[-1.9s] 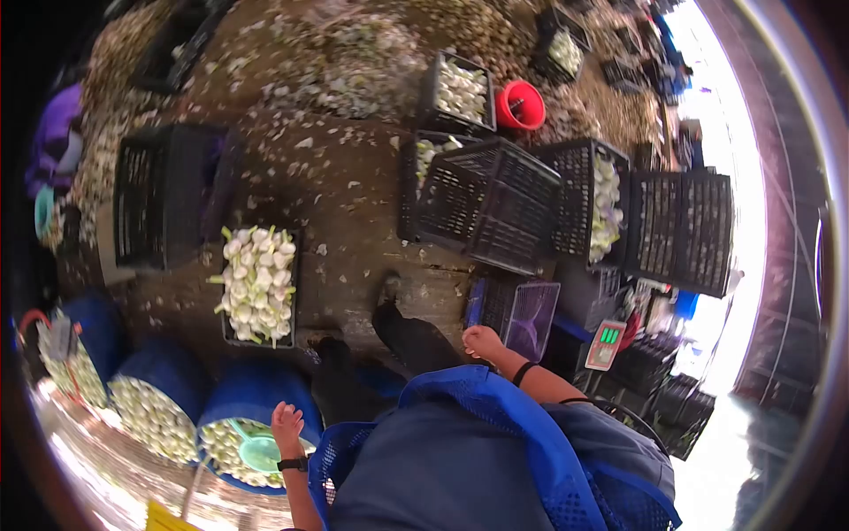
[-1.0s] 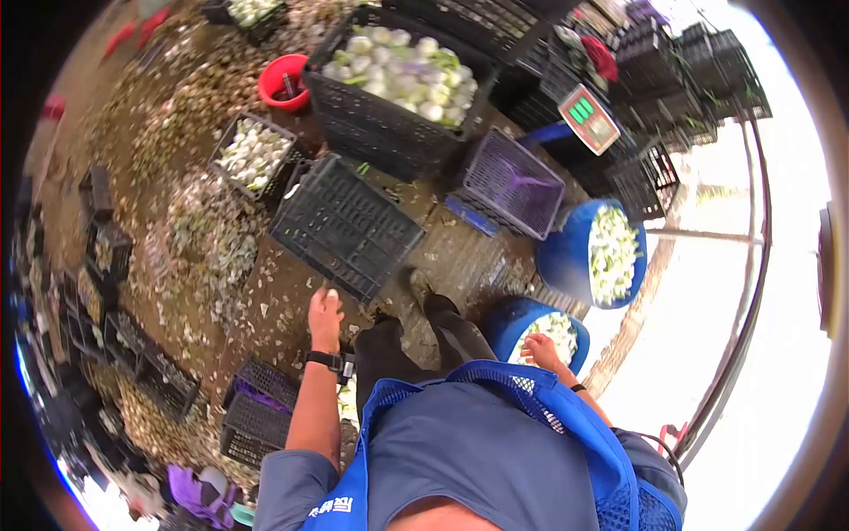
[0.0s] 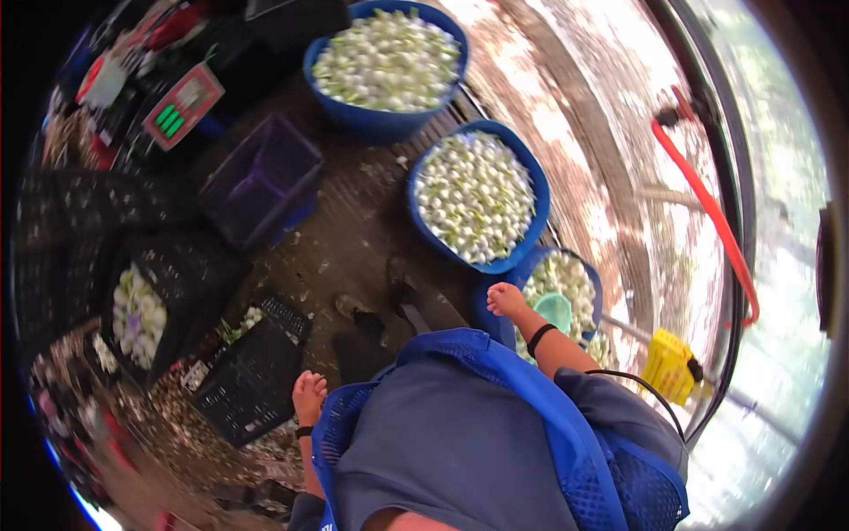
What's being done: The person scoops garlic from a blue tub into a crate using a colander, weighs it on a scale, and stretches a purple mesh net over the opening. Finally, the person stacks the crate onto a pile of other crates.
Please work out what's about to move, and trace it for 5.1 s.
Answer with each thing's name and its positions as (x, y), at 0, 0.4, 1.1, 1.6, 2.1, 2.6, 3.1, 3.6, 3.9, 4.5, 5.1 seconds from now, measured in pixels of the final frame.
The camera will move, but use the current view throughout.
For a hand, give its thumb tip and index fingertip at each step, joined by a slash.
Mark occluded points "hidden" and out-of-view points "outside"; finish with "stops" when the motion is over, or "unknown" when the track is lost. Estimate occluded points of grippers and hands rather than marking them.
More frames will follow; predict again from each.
mint green plastic colander: (552, 315) (552, 315) (547, 322) (559, 318) (513, 214) (509, 213) (496, 211) (482, 209) (498, 224) (469, 211) (510, 208)
scoop of garlic bulbs: hidden hidden hidden hidden hidden hidden hidden hidden hidden (449, 217) (508, 215)
left hand: (308, 374)/(310, 369) (299, 318)/(301, 315) (344, 312)/(339, 308) (474, 225)/(489, 205) (459, 210)/(474, 196) (457, 210)/(472, 196) (450, 208)/(463, 202) (452, 205)/(455, 193) (452, 196)/(439, 172) (456, 199)/(447, 178) (503, 212)/(503, 179)
right hand: (487, 293)/(486, 294) (488, 351)/(486, 351) (543, 341)/(544, 351) (555, 337)/(549, 338) (520, 227)/(517, 228) (510, 223)/(513, 224) (502, 225)/(513, 219) (488, 223)/(500, 217) (502, 232)/(513, 226) (468, 211)/(466, 211) (517, 221)/(514, 221)

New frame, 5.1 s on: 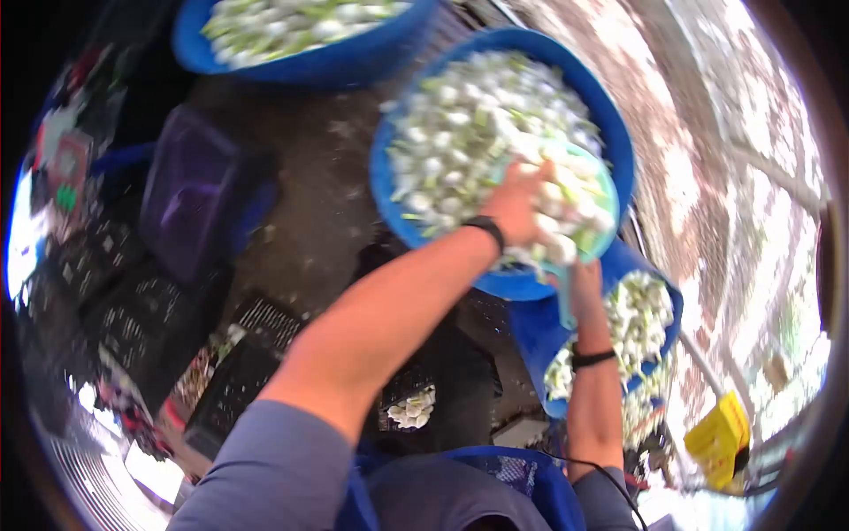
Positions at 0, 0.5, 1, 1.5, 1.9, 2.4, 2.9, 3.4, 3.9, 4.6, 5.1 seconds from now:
mint green plastic colander: (562, 206) (363, 136) (132, 202) (119, 200) (257, 82) (534, 164) (503, 168) (556, 191) (386, 123) (137, 164) (292, 85)
scoop of garlic bulbs: (564, 199) (452, 125) (206, 174) (199, 190) (199, 190) (199, 190) (199, 190) (199, 190) (199, 190) hidden hidden
scoop of garlic bulbs: hidden hidden hidden hidden hidden hidden (477, 165) (550, 183) (327, 122) (135, 189) hidden
left hand: (541, 240)/(546, 161) (286, 227)/(240, 116) (135, 241)/(116, 223) (169, 275)/(158, 270) (216, 250)/(207, 230) (438, 152)/(411, 155) (462, 150)/(423, 140) (544, 179)/(509, 139) (261, 153)/(231, 123) (169, 237)/(164, 237) (197, 250)/(197, 242)
right hand: (572, 246)/(567, 239) (396, 197)/(406, 182) (141, 207)/(134, 175) (139, 203)/(109, 192) (272, 145)/(289, 81) (530, 197)/(561, 182) (492, 187)/(491, 180) (558, 234)/(558, 229) (413, 188)/(430, 170) (158, 178)/(135, 147) (288, 147)/(327, 112)

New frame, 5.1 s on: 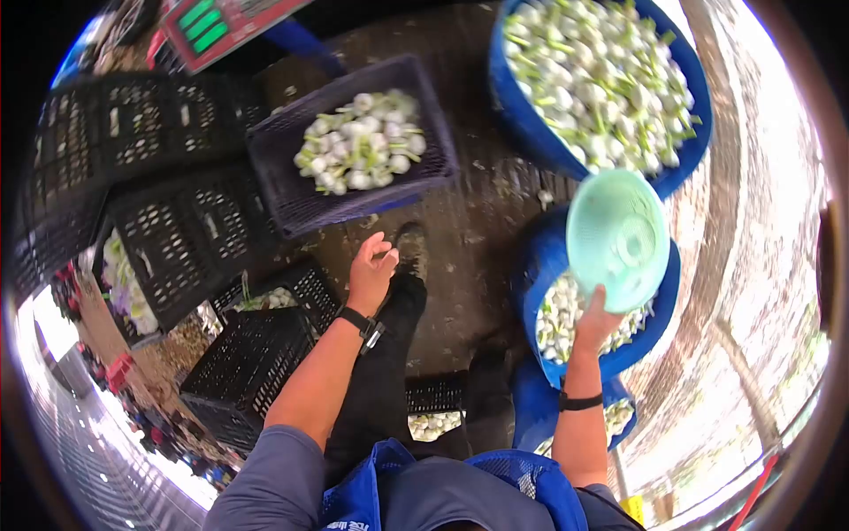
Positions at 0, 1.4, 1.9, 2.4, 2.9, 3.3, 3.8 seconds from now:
mint green plastic colander: (617, 240) (626, 348) (590, 256) (337, 124) (564, 277) (590, 338) (583, 289)
scoop of garlic bulbs: hidden (626, 342) (578, 242) (297, 145) hidden hidden hidden
left hand: (396, 255)/(383, 237) (539, 387)/(543, 371) (434, 367)/(432, 347) (305, 279)/(300, 264) (358, 147)/(339, 125) (407, 143)/(415, 120) (334, 161)/(326, 137)
right hand: (597, 287)/(623, 282) (619, 378)/(619, 373) (590, 318)/(601, 299) (368, 181)/(383, 126) (550, 319)/(573, 315) (578, 357)/(602, 363) (572, 305)/(570, 306)

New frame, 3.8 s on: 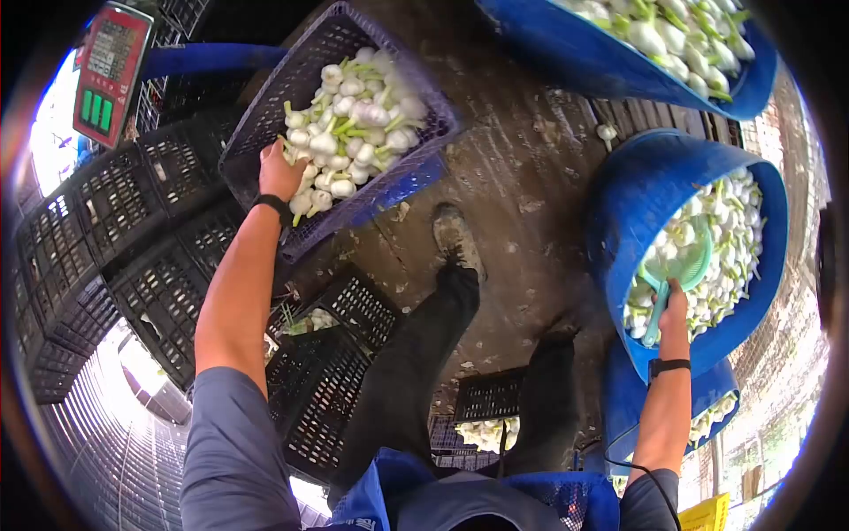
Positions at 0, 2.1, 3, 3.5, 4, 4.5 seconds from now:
mint green plastic colander: (679, 252) (766, 379) outside outside outside outside
left hand: (305, 162)/(287, 139) (312, 348)/(312, 330) outside outside outside (293, 19)/(349, 40)
right hand: (667, 278)/(665, 279) (763, 410)/(787, 392) outside outside outside unknown

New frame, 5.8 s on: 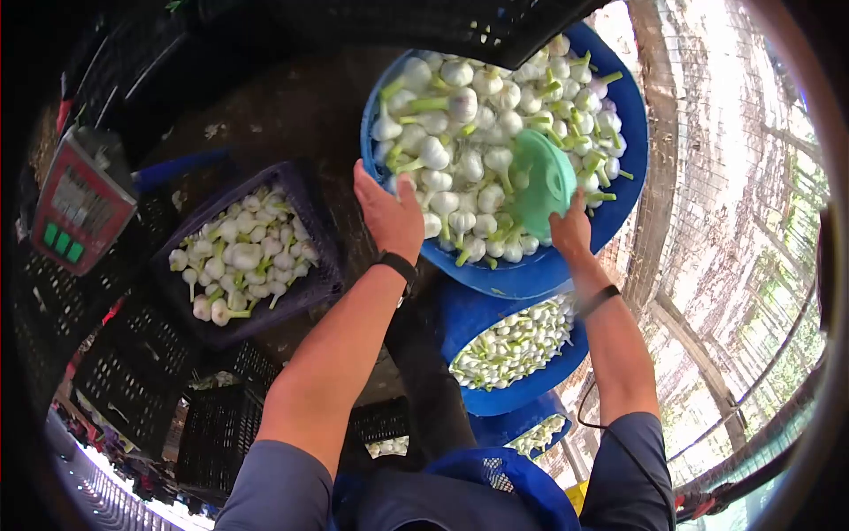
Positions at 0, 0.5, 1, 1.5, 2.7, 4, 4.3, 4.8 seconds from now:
mint green plastic colander: (541, 183) (528, 172) (519, 173) (555, 188) (512, 231) (499, 177) (510, 176) (577, 186)
scoop of garlic bulbs: hidden hidden (501, 168) (549, 184) hidden hidden hidden hidden
scoop of garlic bulbs: hidden hidden hidden hidden hidden (476, 174) (503, 173) (573, 184)
left hand: (405, 182)/(362, 160) (395, 174)/(360, 157) (395, 175)/(359, 157) (394, 182)/(358, 161) (254, 389)/(256, 378) (283, 388)/(290, 379) (283, 394)/(283, 388) (270, 412)/(272, 406)
right hand: (556, 218)/(583, 193) (518, 189)/(516, 180) (536, 186)/(533, 184) (582, 232)/(579, 227) (506, 306)/(569, 284) (521, 208)/(515, 196) (547, 209)/(539, 212) (589, 233)/(576, 226)

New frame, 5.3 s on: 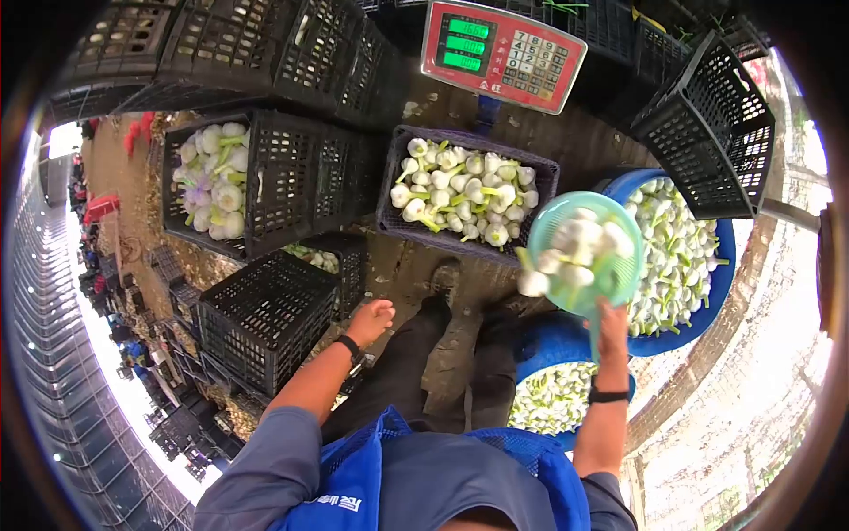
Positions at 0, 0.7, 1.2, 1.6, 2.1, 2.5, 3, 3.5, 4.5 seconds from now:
mint green plastic colander: (585, 254) (569, 274) (645, 306) (651, 297) (643, 267) (652, 272) (674, 316) (599, 259) (582, 314)
scoop of garlic bulbs: hidden hidden hidden hidden hidden (647, 260) (674, 302) (585, 242) hidden
left hand: (393, 310)/(392, 304) (367, 317)/(368, 314) (411, 277)/(409, 268) (493, 206)/(489, 183) (516, 243)/(519, 223) (491, 236)/(496, 231) (498, 212)/(503, 206) (411, 302)/(409, 289) (355, 338)/(356, 332)
right hand: (599, 297)/(607, 285) (571, 312)/(595, 299) (631, 343)/(652, 342) (650, 317)/(667, 313) (641, 279)/(639, 280) (657, 295)/(655, 295) (668, 346)/(667, 346) (608, 303)/(616, 292) (580, 353)/(587, 344)

